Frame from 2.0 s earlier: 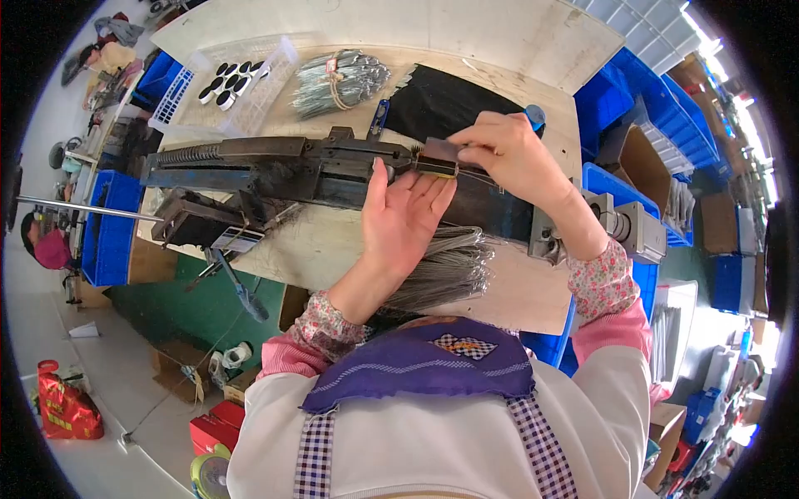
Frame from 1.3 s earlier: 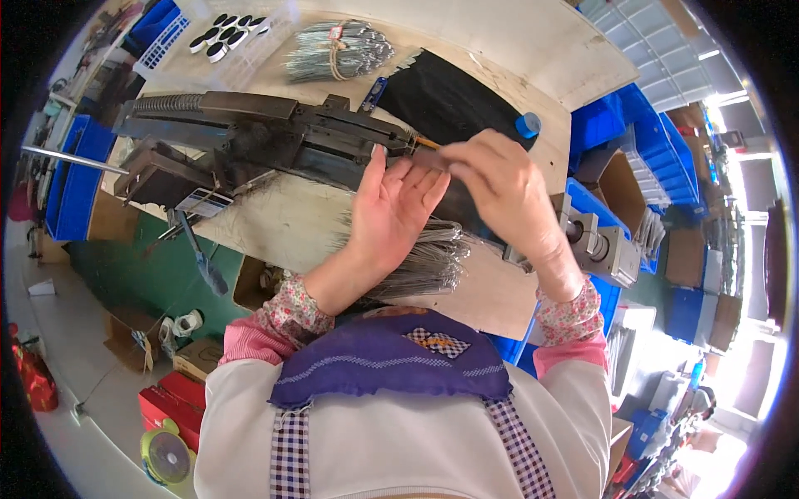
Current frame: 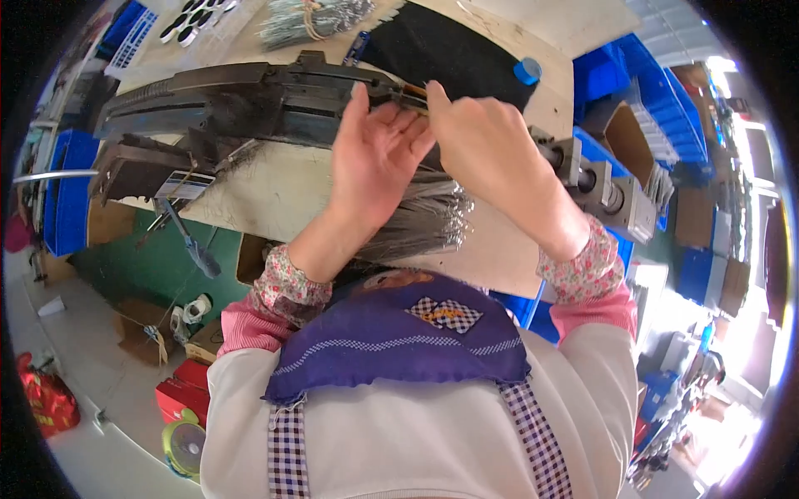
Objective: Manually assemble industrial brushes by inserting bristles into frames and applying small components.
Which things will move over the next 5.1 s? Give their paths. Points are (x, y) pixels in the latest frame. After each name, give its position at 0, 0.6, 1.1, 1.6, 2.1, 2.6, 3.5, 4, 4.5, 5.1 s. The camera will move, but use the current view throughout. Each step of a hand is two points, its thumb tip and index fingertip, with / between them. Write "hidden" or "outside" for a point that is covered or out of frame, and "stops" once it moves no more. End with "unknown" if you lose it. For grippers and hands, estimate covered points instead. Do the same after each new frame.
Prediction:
flat grey metal plate: hidden (447, 224) (476, 192) (517, 147) (454, 130) (435, 118) (401, 98) (479, 112) (558, 137) (453, 82)
yellow bristle holder: (413, 97) (428, 152) (428, 152) (428, 152) (428, 152) (428, 152) (428, 152) (425, 142) (531, 148) (433, 107)
silver clamp lever: hidden (383, 163) (383, 163) (383, 163) (322, 116) (284, 143) (361, 155) (368, 160) stops
blue-handled feeder lever: (201, 256) (201, 256) (162, 278) (198, 267) stops
wire brush frame: hidden hidden (494, 198) (490, 180) (485, 159) (479, 137) (455, 120) (437, 109) stops
left hand: (361, 85)/(416, 98) (396, 192)/(412, 165) (174, 268)/(140, 271) (362, 221)/(367, 228) (273, 115)/(302, 126) (469, 145)/(464, 151) (379, 160)/(369, 144) (229, 161)/(245, 163) (480, 129)/(479, 152) (421, 108)/(434, 130)
right hand: (455, 130)/(441, 92) (457, 227)/(457, 220) (519, 210)/(523, 204) (515, 147)/(507, 131) (477, 133)/(468, 119) (488, 117)/(491, 105) (397, 107)/(401, 94) (431, 134)/(440, 130) (537, 132)/(545, 129) (449, 100)/(439, 87)

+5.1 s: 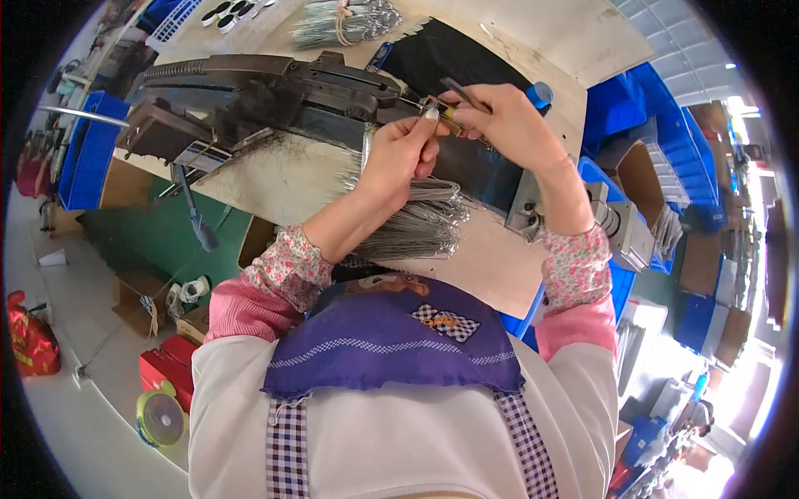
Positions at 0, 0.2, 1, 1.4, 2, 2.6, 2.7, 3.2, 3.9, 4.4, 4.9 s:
flat grey metal plate: (464, 95) (466, 87) (430, 102) (437, 102) (435, 95) (448, 93) (449, 108) (448, 177) hidden hidden (461, 139)
yellow bristle holder: (443, 116) (452, 123) (427, 114) (426, 112) (427, 108) (427, 107) (423, 105) (434, 128) (416, 154) stops
silver clamp lever: (368, 145) (368, 145) (368, 145) (368, 145) (368, 145) (368, 145) (368, 145) (368, 145) (368, 145) (368, 145) (384, 122)
blue-handled feeder lever: (204, 233) (204, 233) (204, 233) (204, 233) (204, 233) (204, 233) (204, 233) (204, 233) (161, 247) (209, 227) (209, 227)
wire brush frame: hidden hidden hidden hidden hidden hidden hidden hidden (474, 201) (470, 194) (473, 167)
left hand: (432, 116)/(442, 137) (436, 113)/(459, 132) (372, 101)/(432, 105) (373, 94)/(435, 104) (365, 97)/(428, 103) (371, 95)/(430, 98) (370, 95)/(427, 100) (417, 119)/(431, 122) (171, 247)/(140, 241) (442, 258)/(448, 226) (399, 154)/(408, 167)
right hand: (458, 110)/(452, 99) (457, 110)/(449, 110) (455, 113)/(448, 102) (465, 111)/(459, 101) (460, 101)/(458, 93) (466, 110)/(458, 84) (458, 123)/(450, 97) (478, 189)/(472, 169) (489, 228)/(489, 214) (497, 175)/(497, 156) (483, 143)/(470, 126)

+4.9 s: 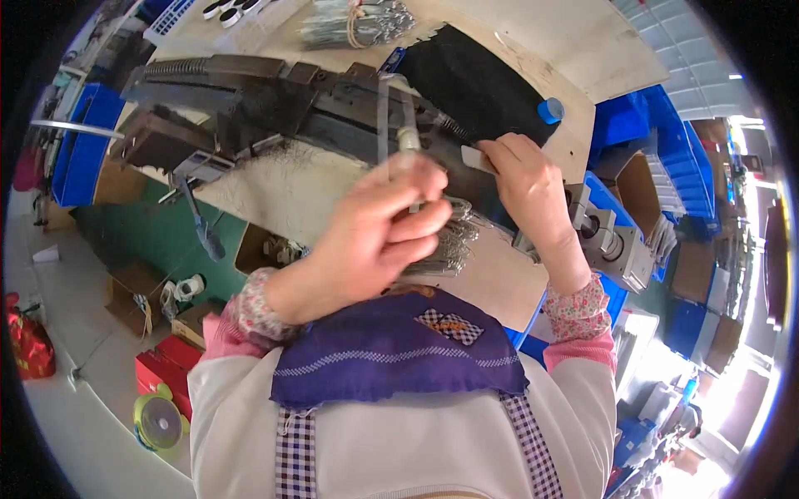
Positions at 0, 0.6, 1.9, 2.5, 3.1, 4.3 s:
flat grey metal plate: (478, 160) hidden (512, 142) (514, 119) (441, 126) (518, 198)
yellow bristle holder: (429, 170) (429, 170) (429, 170) (429, 170) (429, 170) (486, 206)
silver clamp lever: (408, 145) (319, 140) (319, 140) (319, 140) (318, 139) (397, 172)
wire brush frame: (492, 197) (491, 168) (481, 138) (486, 124) hidden (464, 136)
left hand: (426, 183)/(434, 197) (482, 175)/(473, 180) (459, 120)/(470, 129) (470, 112)/(484, 94) (316, 121)/(347, 158) (253, 148)/(268, 150)
right hand: (499, 165)/(489, 148) (507, 153)/(510, 147) (494, 143)/(495, 127) (489, 122)/(485, 108) (442, 132)/(443, 124) (499, 206)/(506, 203)

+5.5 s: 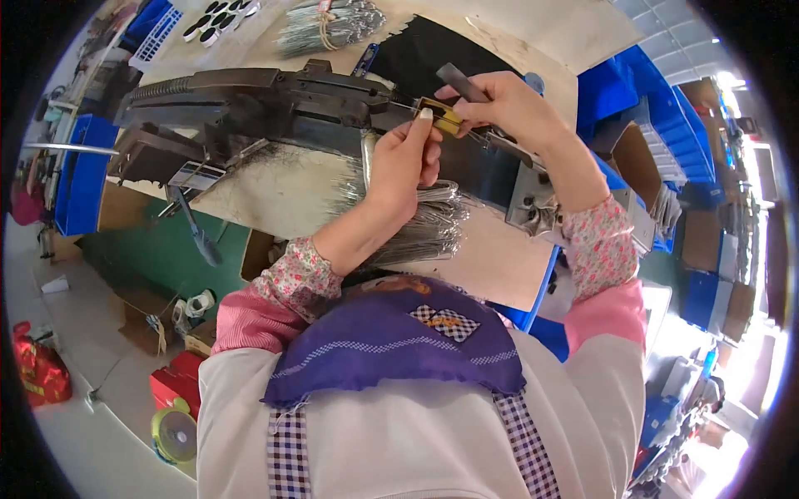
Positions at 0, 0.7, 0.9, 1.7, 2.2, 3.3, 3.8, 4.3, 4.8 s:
flat grey metal plate: (462, 85) (432, 108) (422, 108) (447, 88) hidden (599, 217) (492, 140) (466, 160) (445, 139)
yellow bristle holder: (439, 117) (417, 120) (417, 120) (418, 116) (417, 125) (409, 165) stops
silver clamp lever: (368, 152) (368, 152) (368, 152) (368, 152) (368, 152) (368, 152) (395, 162) (308, 141) (292, 145)
wire brush frame: (421, 115) (421, 115) (421, 115) (421, 115) (421, 115) (421, 115) (421, 115) (425, 132) (420, 102)
wire brush frame: hidden hidden hidden hidden hidden (530, 216) (510, 192) (490, 168) (470, 147)
left hand: (422, 123)/(440, 139) (365, 113)/(430, 115) (366, 112)/(428, 111) (352, 108)/(420, 114) (385, 115)/(422, 120) (267, 222)/(223, 191) (397, 188)/(407, 205) (262, 165)/(275, 169) (460, 157)/(456, 159)
right hand: (454, 105)/(445, 100) (454, 119)/(442, 100) (447, 117)/(439, 106) (456, 108)/(454, 91) (459, 164)/(457, 145) (572, 199)/(572, 198) (504, 145)/(496, 132) (481, 157)/(469, 144) (483, 144)/(483, 137)

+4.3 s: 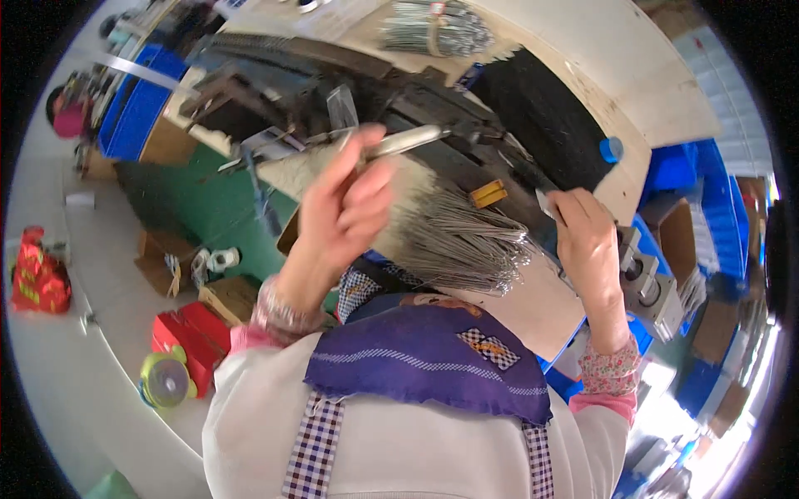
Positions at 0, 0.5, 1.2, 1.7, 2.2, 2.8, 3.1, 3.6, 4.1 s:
flat grey metal plate: (547, 205) (533, 179) (512, 145) (554, 197) (590, 253) (558, 246) (530, 251) (544, 245) (538, 235)
yellow bristle holder: (488, 193) (488, 193) (488, 193) (476, 186) (554, 241) (526, 251) (496, 259) (509, 250) (502, 248)
silver clamp lever: (404, 141) (380, 138) (417, 144) (455, 188) stops
blue-handled feeder lever: (268, 216) (268, 216) (268, 216) (268, 216) (268, 216) (268, 216) (268, 216) (268, 216) (206, 220)
wire brush frame: (527, 172) (519, 135) hidden hidden hidden hidden hidden hidden hidden
wire brush frame: (563, 217) (550, 191) (543, 176) (537, 164) stops
left hand: (362, 156)/(376, 165) (539, 198)/(533, 198) (448, 133)/(484, 165) (328, 145)/(348, 161) (336, 134)/(352, 144) (245, 210)/(246, 199) unknown
right hand: (561, 205)/(554, 191) (565, 194)/(567, 188) (504, 149)/(511, 139) (496, 190)/(486, 175) (566, 238)/(572, 236) (538, 244)/(541, 246) (507, 249)/(514, 247) (517, 239)/(521, 242) (512, 235)/(511, 234)

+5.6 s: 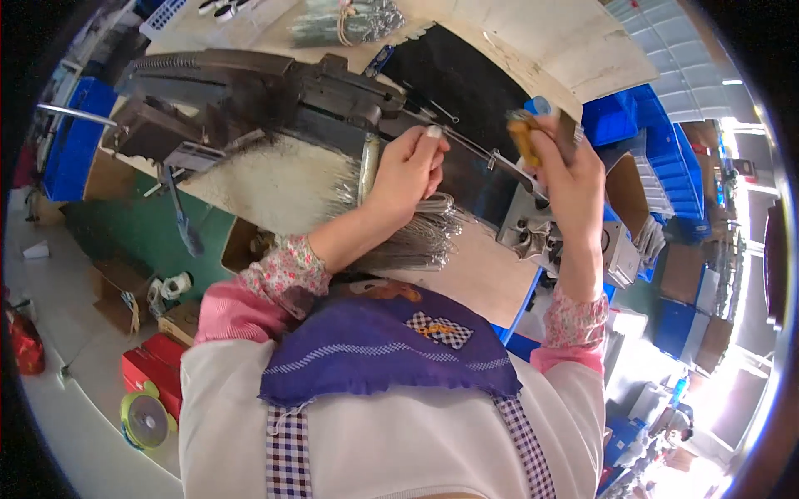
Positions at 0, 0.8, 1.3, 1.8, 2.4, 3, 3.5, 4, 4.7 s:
flat grey metal plate: (566, 135) (489, 125) (442, 124) (429, 116) (434, 104) (444, 109) (437, 186) (431, 240) (568, 228)
yellow bristle holder: (523, 141) (436, 129) (424, 127) (423, 126) (426, 122) (423, 123) (425, 137) (426, 159) (426, 159)
left hand: (441, 132)/(449, 151) (403, 109)/(462, 131) (363, 113)/(430, 120) (374, 103)/(433, 117) (366, 107)/(424, 114) (368, 105)/(428, 117) (401, 126)/(425, 131) (287, 210)/(218, 179) (384, 248)/(343, 145)
right hand: (534, 137)/(525, 124) (463, 116)/(450, 104) (465, 127)/(458, 113) (453, 128)/(445, 117) (457, 114)/(452, 104) (462, 132)/(465, 116) (456, 188)/(461, 174) (442, 244)/(442, 229) (537, 215)/(534, 205)

